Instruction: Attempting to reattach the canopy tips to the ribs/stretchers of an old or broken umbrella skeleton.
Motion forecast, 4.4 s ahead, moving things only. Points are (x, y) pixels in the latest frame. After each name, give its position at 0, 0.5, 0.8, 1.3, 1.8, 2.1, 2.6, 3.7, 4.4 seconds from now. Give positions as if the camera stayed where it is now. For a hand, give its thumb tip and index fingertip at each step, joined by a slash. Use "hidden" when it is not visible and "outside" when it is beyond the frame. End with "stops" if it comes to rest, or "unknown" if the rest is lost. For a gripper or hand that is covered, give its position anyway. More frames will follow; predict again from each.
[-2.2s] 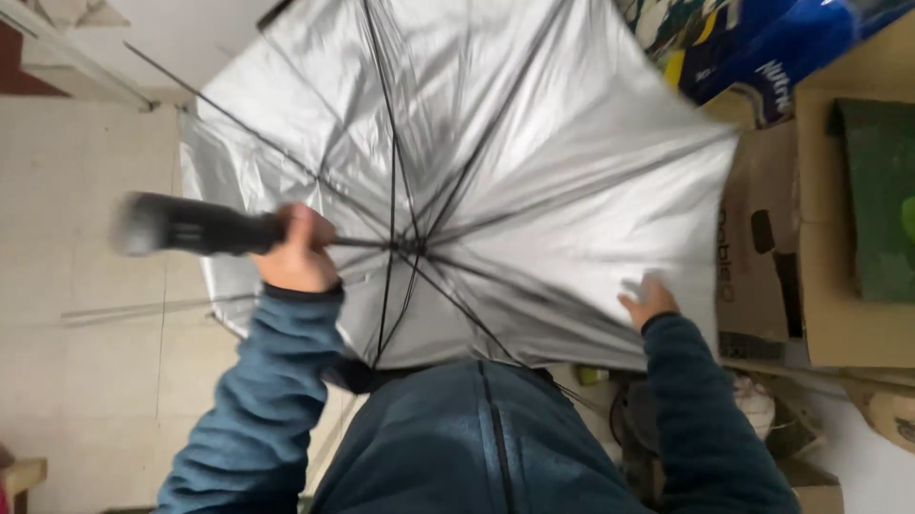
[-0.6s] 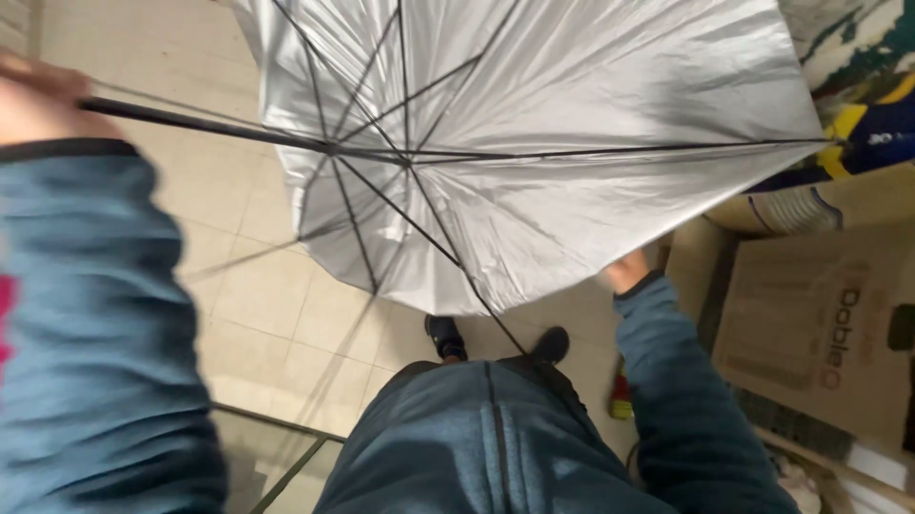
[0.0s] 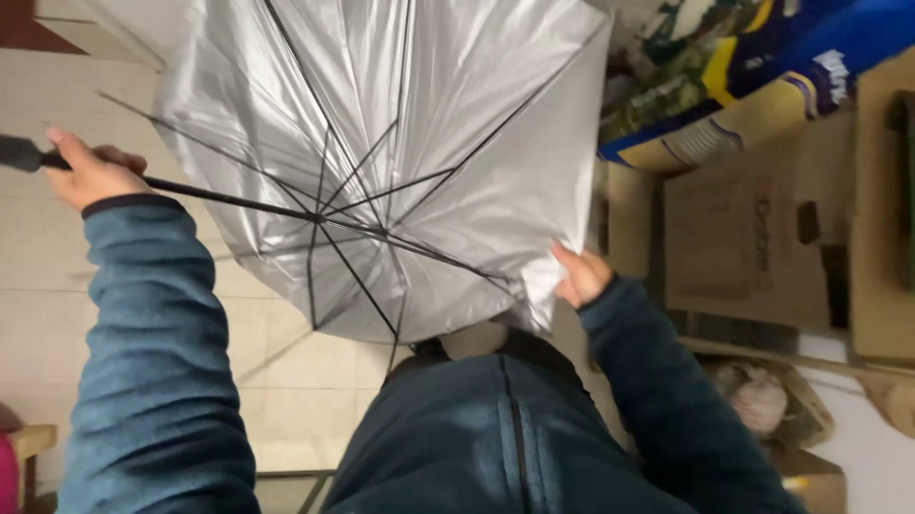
broken silver and black umbrella: (393, 200) (473, 258) (497, 273) (609, 261) (566, 263) (585, 291) (633, 313) (596, 283) (599, 278)
left hand: (52, 136)/(81, 148) (223, 231)/(216, 222) (438, 281)/(463, 279) (544, 225)/(560, 228) (548, 235)/(555, 237) (572, 276)/(567, 286) (594, 321)/(597, 324) (598, 334)/(592, 335) (603, 329)/(600, 329)
right hand: (558, 247)/(540, 246) (596, 290)/(592, 299) (600, 268)/(583, 264) (680, 200)/(666, 203) (634, 213)/(626, 177) (586, 310)/(607, 282) (632, 346)/(646, 328) (639, 346)/(650, 325) (642, 340)/(643, 306)

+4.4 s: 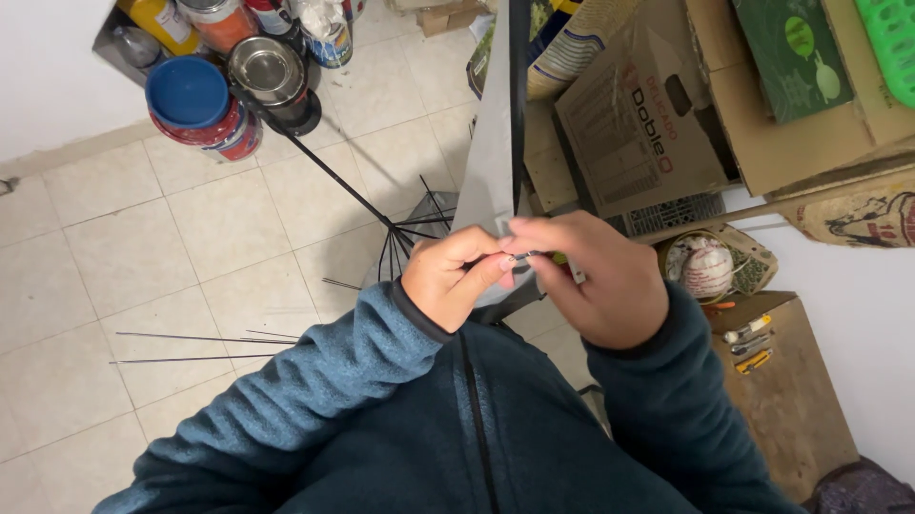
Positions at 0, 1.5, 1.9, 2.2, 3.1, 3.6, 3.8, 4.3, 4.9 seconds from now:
left hand: (506, 259)/(506, 260) (495, 247)/(496, 252) (484, 245)/(485, 239) (471, 244)/(466, 229) (488, 253)/(487, 245) (484, 252)/(483, 242) (486, 254)/(486, 243) (471, 238)/(477, 232) (491, 240)/(492, 238)
right hand: (538, 255)/(523, 224) (519, 257)/(511, 224) (507, 241)/(499, 227) (497, 232)/(490, 220) (537, 218)/(523, 208) (532, 220)/(517, 210) (533, 216)/(522, 205) (536, 208)/(519, 203) (548, 194)/(528, 189)

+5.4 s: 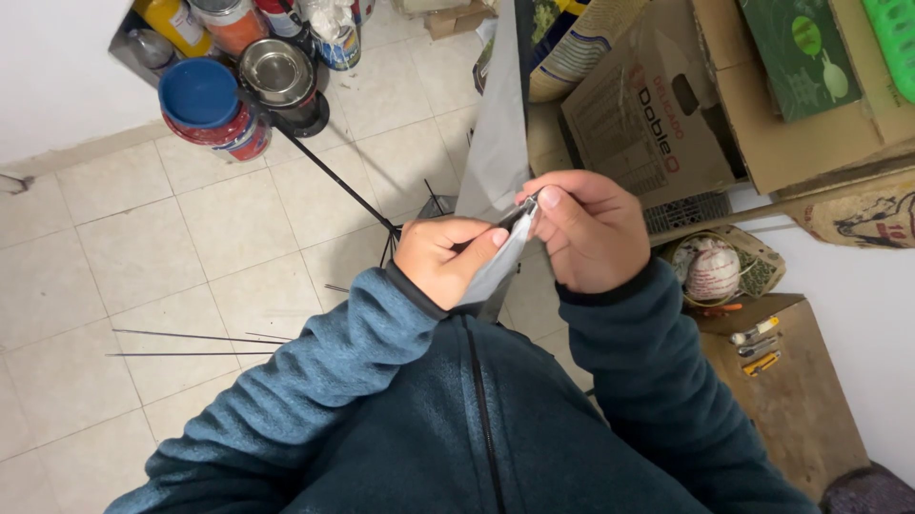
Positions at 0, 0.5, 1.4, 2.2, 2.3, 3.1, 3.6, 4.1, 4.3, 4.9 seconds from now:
broken silver and black umbrella: (486, 200) (489, 212) (486, 246) (488, 234) (491, 233) (485, 226) (483, 223) (478, 214) stops
left hand: (501, 238)/(502, 236) (481, 246)/(491, 256) (499, 285)/(504, 282) (487, 277)/(490, 280) (490, 275)/(493, 278) (489, 264)/(486, 269) (492, 259)/(488, 263) (484, 256)/(484, 260) stops
right hand: (553, 194)/(534, 190) (535, 215)/(527, 204) (547, 255)/(536, 239) (542, 243)/(537, 229) (539, 244)/(535, 231) (537, 234)/(535, 223) (527, 234)/(525, 225) (528, 241)/(512, 218) (529, 235)/(515, 223) (517, 229)/(507, 223)

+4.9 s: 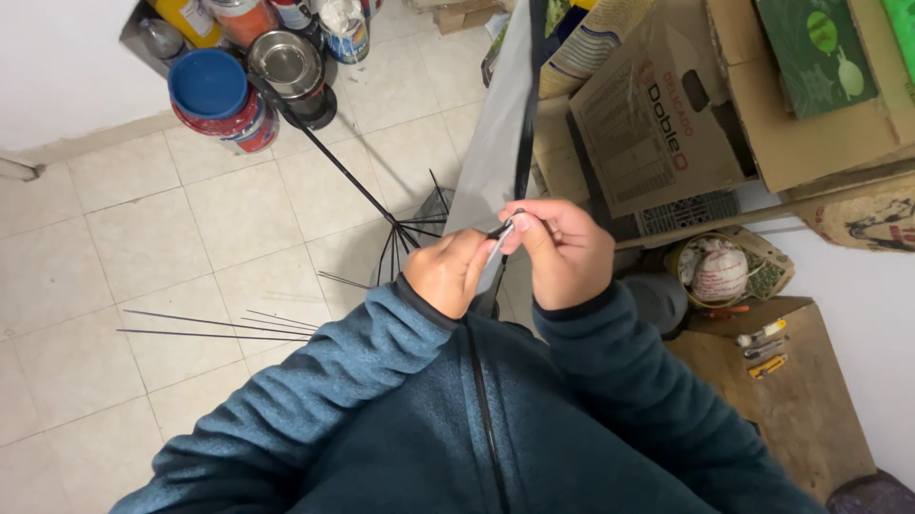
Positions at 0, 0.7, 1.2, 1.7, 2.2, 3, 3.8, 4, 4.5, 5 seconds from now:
broken silver and black umbrella: (479, 206) (482, 201) (482, 197) (478, 199) (480, 196) (478, 211) (438, 205) (445, 193) (421, 191) (506, 193)
left hand: (489, 246)/(485, 246) (479, 248)/(483, 247) (480, 239)/(486, 237) (481, 240)/(484, 239) (481, 242)/(486, 242) (419, 247)/(410, 216) (412, 148)/(436, 147) (393, 117)/(417, 143) (279, 1)/(314, 10) outside
right hand: (520, 217)/(510, 211) (516, 234)/(492, 216) (514, 221)/(494, 213) (512, 222)/(491, 220) (504, 227)/(486, 215) (577, 113)/(577, 96) (436, 84)/(435, 20) (509, 164)/(512, 135) (568, 231)/(562, 239) (655, 232)/(629, 243)

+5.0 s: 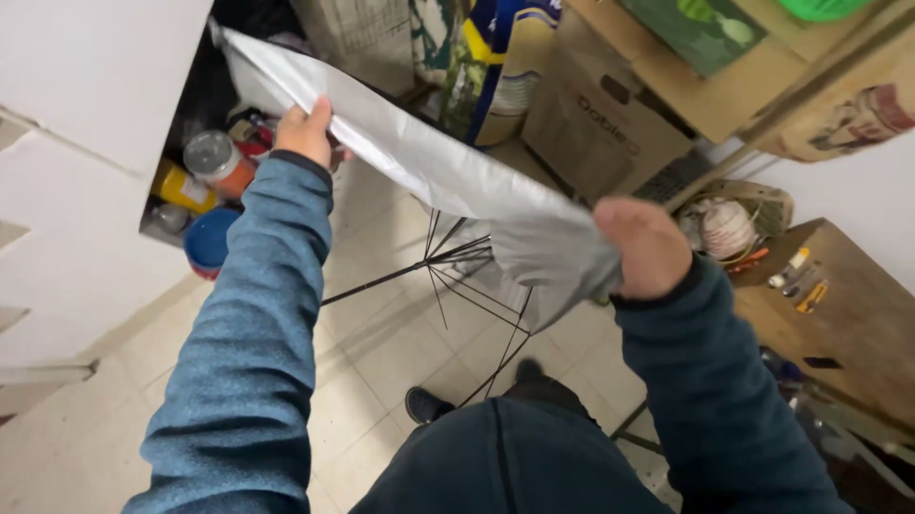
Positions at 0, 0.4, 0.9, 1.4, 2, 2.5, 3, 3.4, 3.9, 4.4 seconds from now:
broken silver and black umbrella: (486, 228) (567, 242) (623, 301) (548, 303) (491, 375) (482, 337) (442, 349) (435, 356) (455, 377) (451, 363)
left hand: (319, 100)/(333, 104) (348, 308)/(355, 321) (481, 279)/(459, 265) (377, 210)/(402, 232) (449, 321)/(476, 349) (522, 382)/(521, 402) (477, 379)/(481, 397) (493, 388)/(492, 402) (512, 405)/(506, 423) (522, 362)/(526, 377)
right hand: (612, 212)/(596, 228) (666, 178)/(649, 181) (643, 226)/(630, 236) (645, 219)/(630, 220) (544, 316)/(551, 330) (567, 342)/(562, 343) (512, 339)/(506, 333) (538, 333)/(532, 332) (542, 373)/(545, 375) (531, 387)/(539, 361)

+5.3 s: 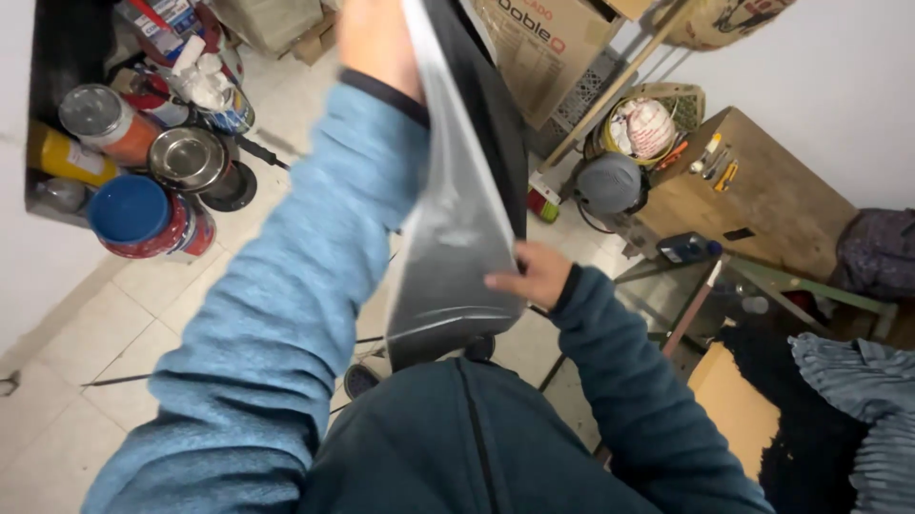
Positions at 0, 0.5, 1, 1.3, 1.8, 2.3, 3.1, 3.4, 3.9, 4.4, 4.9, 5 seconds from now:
broken silver and black umbrella: (457, 228) (460, 227) (500, 217) (489, 256) (472, 272) (485, 241) (497, 247) (491, 239) (453, 255) (422, 259) stops
right hand: (495, 280)/(489, 255) (567, 310)/(568, 308) (543, 412)/(580, 402) (566, 292)/(569, 303) (526, 266)/(520, 277) (520, 236)/(539, 224) (537, 206)/(547, 192) (536, 219)/(536, 190) (540, 287)/(538, 266) (545, 282)/(541, 264) (534, 288)/(524, 271) (535, 288)/(524, 269)

